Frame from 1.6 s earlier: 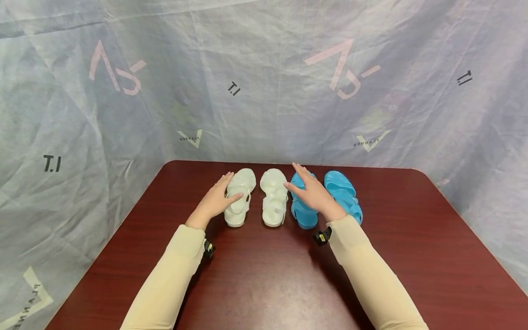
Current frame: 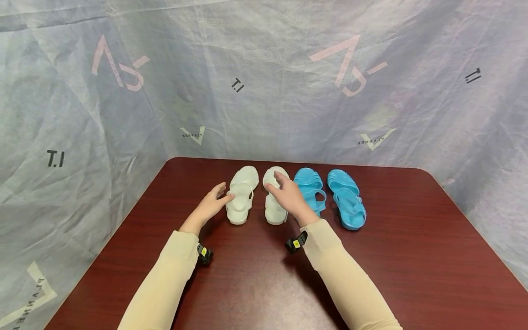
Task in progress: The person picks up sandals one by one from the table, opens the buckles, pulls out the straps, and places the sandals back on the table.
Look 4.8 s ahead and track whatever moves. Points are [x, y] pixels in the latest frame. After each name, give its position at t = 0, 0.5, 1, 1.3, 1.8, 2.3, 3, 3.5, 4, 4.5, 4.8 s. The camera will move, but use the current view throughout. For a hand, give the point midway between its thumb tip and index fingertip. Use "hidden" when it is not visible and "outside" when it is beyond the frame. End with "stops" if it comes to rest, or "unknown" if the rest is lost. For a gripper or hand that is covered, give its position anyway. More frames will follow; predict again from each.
left hand: [229, 188] [229, 191] [230, 194] [229, 195] [229, 195] [230, 197] [229, 199] [229, 202] [228, 204] stops
right hand: [270, 177] [262, 181] [254, 186] [251, 190] [250, 195] [246, 197] [246, 198] [246, 201] [245, 204] [243, 208] [243, 208]

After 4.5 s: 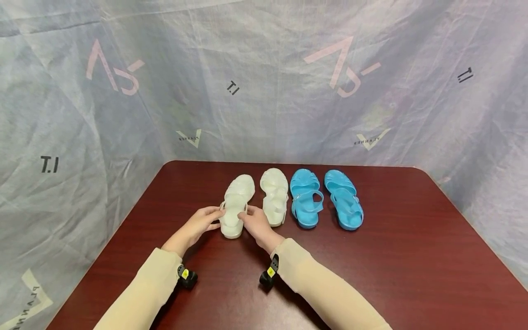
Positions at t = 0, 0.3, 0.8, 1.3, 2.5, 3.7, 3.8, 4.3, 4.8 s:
right hand: [241, 210] [240, 210] [239, 215] [240, 218] [240, 222] [243, 215] [243, 210] [233, 197] [219, 201]

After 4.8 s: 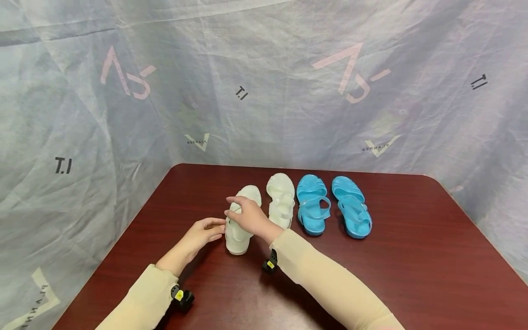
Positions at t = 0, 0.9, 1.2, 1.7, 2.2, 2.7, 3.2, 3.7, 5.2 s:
right hand: [225, 205] [232, 219] stops

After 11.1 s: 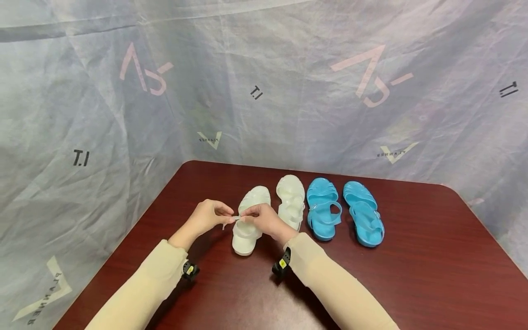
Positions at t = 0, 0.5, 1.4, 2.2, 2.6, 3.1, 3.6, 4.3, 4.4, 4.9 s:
left hand: [233, 217] [241, 220] stops
right hand: [241, 218] [245, 218] [243, 220] [248, 218] [251, 218] [252, 219] [252, 220] [245, 222] stops

